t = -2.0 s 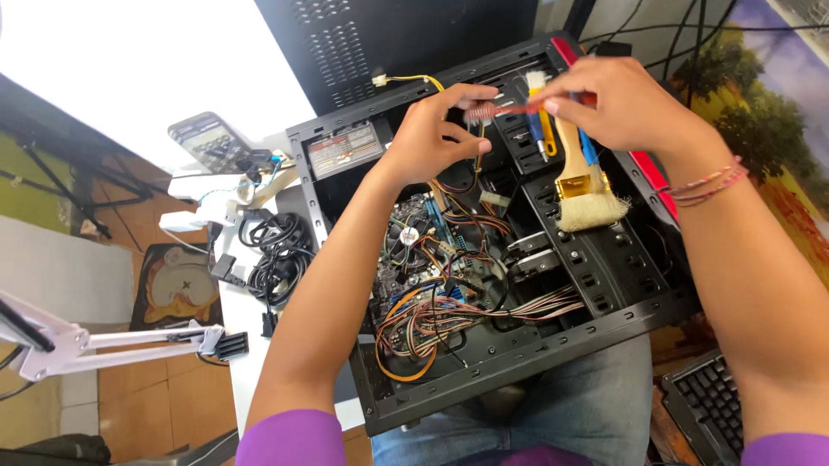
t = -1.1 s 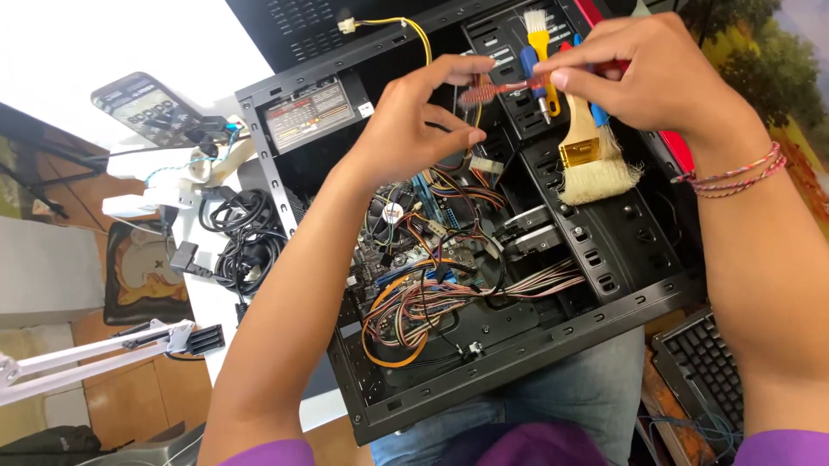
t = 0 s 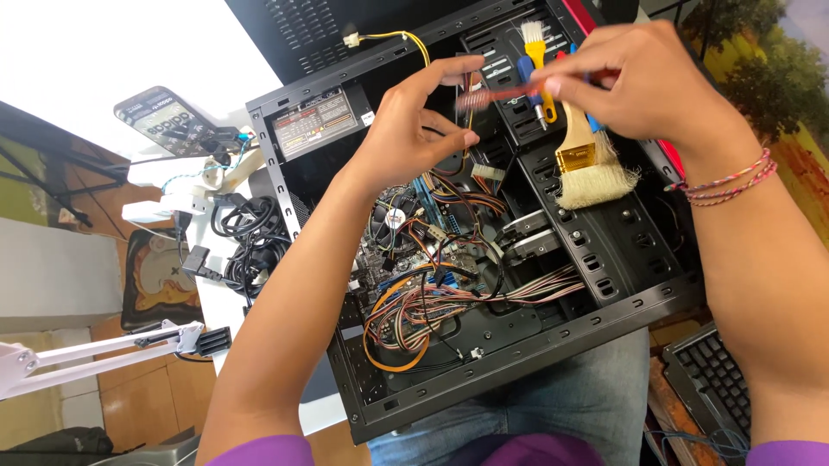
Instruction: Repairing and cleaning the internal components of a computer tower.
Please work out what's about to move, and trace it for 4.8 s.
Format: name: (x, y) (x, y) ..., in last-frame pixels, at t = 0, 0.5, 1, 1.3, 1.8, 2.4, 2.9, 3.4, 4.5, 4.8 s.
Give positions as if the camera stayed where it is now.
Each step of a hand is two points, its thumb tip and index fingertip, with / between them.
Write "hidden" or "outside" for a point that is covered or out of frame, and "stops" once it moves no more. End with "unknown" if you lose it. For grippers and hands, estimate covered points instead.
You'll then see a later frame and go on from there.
red toothbrush: (531, 89) (526, 90) (526, 91) (526, 99) (526, 96) (527, 89) (525, 96) (525, 89) (519, 103) (513, 104)
power cable with black connector: (468, 106) (461, 100) (460, 93) (462, 92) (461, 91) (464, 87) (465, 92) (460, 89) stops
left hand: (469, 138)/(478, 57) (467, 132)/(471, 51) (465, 127)/(467, 40) (464, 131)/(468, 38) (459, 128)/(464, 39) (467, 126)/(478, 79) (463, 131)/(484, 71) (445, 121)/(475, 59) (461, 89)/(459, 68) (458, 83)/(458, 63)
right hand: (552, 91)/(544, 77) (550, 89)/(543, 75) (550, 90)/(545, 78) (550, 97)/(545, 86) (548, 96)/(544, 83) (549, 91)/(545, 75) (546, 98)/(544, 82) (546, 90)/(542, 77) (541, 101)/(541, 86) (529, 107)/(533, 93)

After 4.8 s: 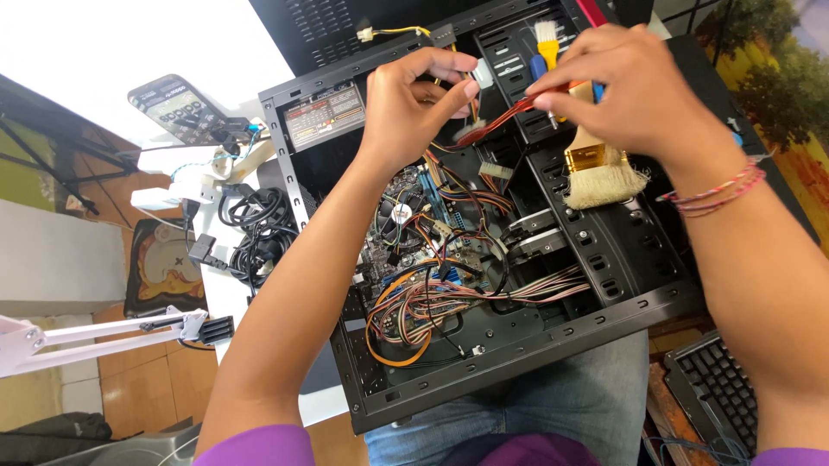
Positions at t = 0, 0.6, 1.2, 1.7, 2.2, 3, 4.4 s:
red toothbrush: (525, 105) (524, 101) (524, 92) (522, 86) (498, 123) (481, 131) (469, 153)
left hand: (471, 82)/(471, 63) (464, 68)/(458, 47) (462, 67)/(455, 47) (461, 65)/(454, 44) (474, 77)/(469, 57) stops
right hand: (541, 108)/(545, 94) (551, 99)/(550, 88) (538, 97)/(542, 87) (546, 88)/(550, 71) (503, 126)/(514, 121) (501, 141)/(507, 138) (478, 164)/(491, 163)

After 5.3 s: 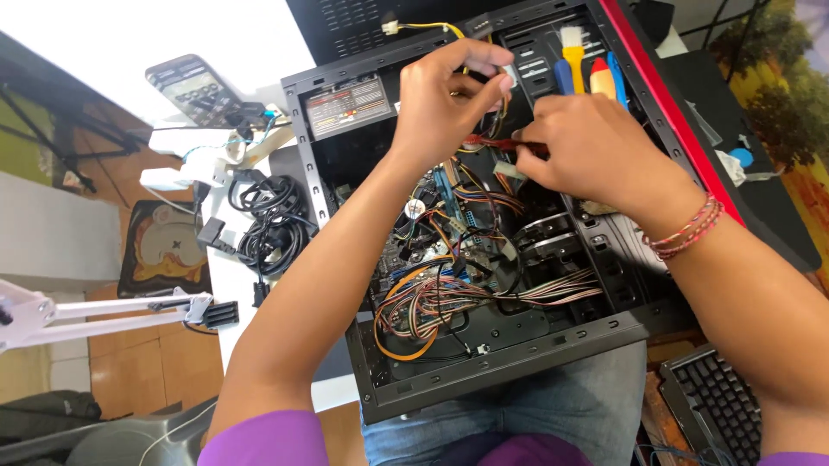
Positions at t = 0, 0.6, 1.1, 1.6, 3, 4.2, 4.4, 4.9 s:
red toothbrush: (516, 145) (503, 150) (537, 146) (558, 117) (570, 107) (565, 107) (566, 110) (570, 104)
power cable with black connector: (504, 91) (503, 90) (501, 92) (505, 94) (491, 114) (488, 102) stops
left hand: (507, 77)/(505, 57) (507, 83)/(505, 61) (507, 79)/(504, 59) (508, 84)/(507, 66) (503, 107)/(501, 99) (489, 85)/(487, 68) (488, 80)/(483, 64) (488, 76)/(485, 59)
right hand: (522, 155)/(525, 149) (518, 161)/(526, 158) (554, 155)/(537, 139) (584, 118)/(572, 104) (595, 103)/(587, 87) (578, 104)/(589, 104) (578, 107)/(586, 105) (588, 97)/(594, 95)

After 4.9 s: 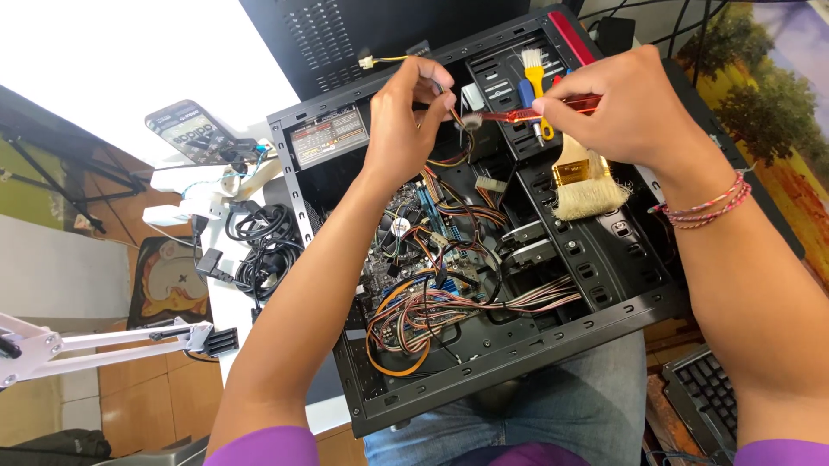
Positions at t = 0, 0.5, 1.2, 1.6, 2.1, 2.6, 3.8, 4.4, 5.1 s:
red toothbrush: (528, 114) (541, 105) (504, 148) (483, 157) (461, 166) (461, 168) (516, 109) (512, 121) (511, 126)
power cable with black connector: (455, 115) (454, 112) (454, 111) (455, 112) (453, 114) (452, 110) (414, 79) (416, 78) (422, 85)
left hand: (451, 95)/(445, 80) (451, 91)/(443, 78) (450, 88)/(440, 78) (451, 88)/(440, 75) (451, 90)/(441, 77) (449, 87)/(438, 76) (416, 78)/(387, 35) (412, 71)/(368, 41) (412, 71)/(386, 41)
right hand: (543, 106)/(550, 104) (561, 99)/(572, 92) (504, 152)/(506, 146) (492, 161)/(500, 157) (475, 176)/(491, 175) (472, 182)/(478, 172) (536, 109)/(529, 99) (528, 123)/(523, 116) (526, 127)/(520, 120)

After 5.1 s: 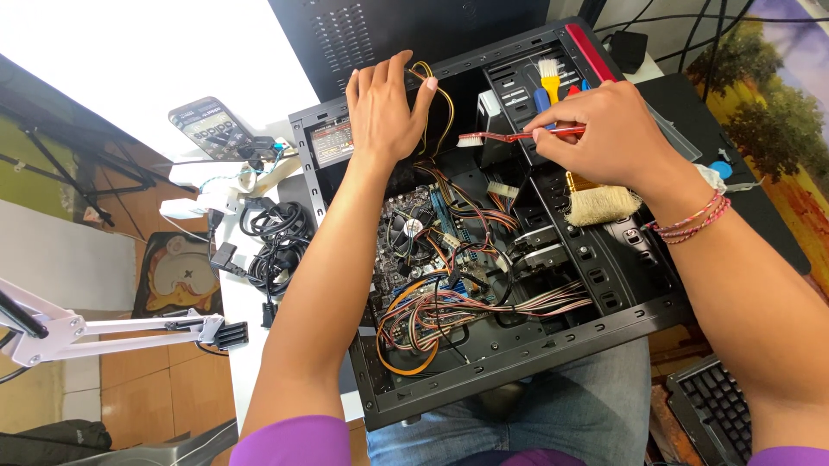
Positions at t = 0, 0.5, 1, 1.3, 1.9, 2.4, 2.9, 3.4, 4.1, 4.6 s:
red toothbrush: (525, 136) (526, 128) (537, 127) (514, 119) (532, 93) (480, 226) (497, 187) (500, 175) (543, 138) (539, 142)
power cable bundle with white connectors: (469, 247) (469, 247) (469, 247) (460, 234) (470, 214) (465, 203) (476, 170) (475, 152) (491, 149) (486, 135)
left hand: (430, 80)/(406, 50) (443, 95)/(437, 84) (457, 217)/(480, 198) (460, 222)/(469, 207) (490, 208)/(467, 185) (472, 194)/(470, 183) (476, 169)/(480, 162) (477, 147)/(470, 168) (478, 178)/(487, 172) (488, 190)/(476, 148)
right hand: (539, 137)/(534, 131) (533, 135)/(538, 119) (521, 117)/(527, 117) (504, 132)/(512, 132) (527, 112)/(535, 104) (488, 236)/(484, 223) (502, 202)/(489, 183) (490, 227)/(468, 175) (520, 167)/(523, 143) (516, 164)/(517, 141)

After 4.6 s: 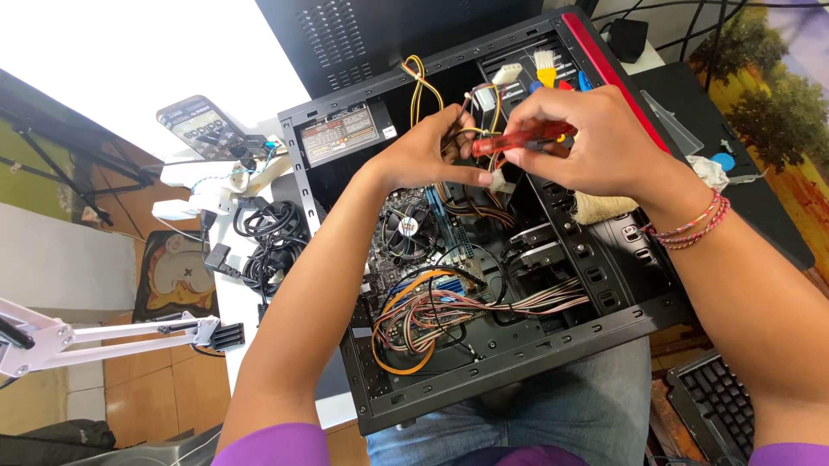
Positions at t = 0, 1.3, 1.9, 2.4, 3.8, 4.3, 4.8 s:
red toothbrush: (538, 133) (504, 163) (509, 160) (529, 137) (524, 159) (514, 176) (530, 125)
power cable bundle with white connectors: (482, 127) (470, 116) (475, 120) (469, 125) (450, 122) (439, 125) (432, 127)
left hand: (487, 184)/(473, 140) (470, 155)/(459, 117) (458, 140)/(476, 119) (465, 140)/(473, 120) (461, 128)/(441, 112) (467, 116)/(437, 101) (463, 93)/(448, 112)
right hand: (514, 157)/(515, 133) (482, 181)/(482, 159) (496, 186)/(475, 148) (499, 151)/(498, 110) (506, 189)/(513, 172) (505, 203)/(510, 182) (510, 119)/(510, 117)

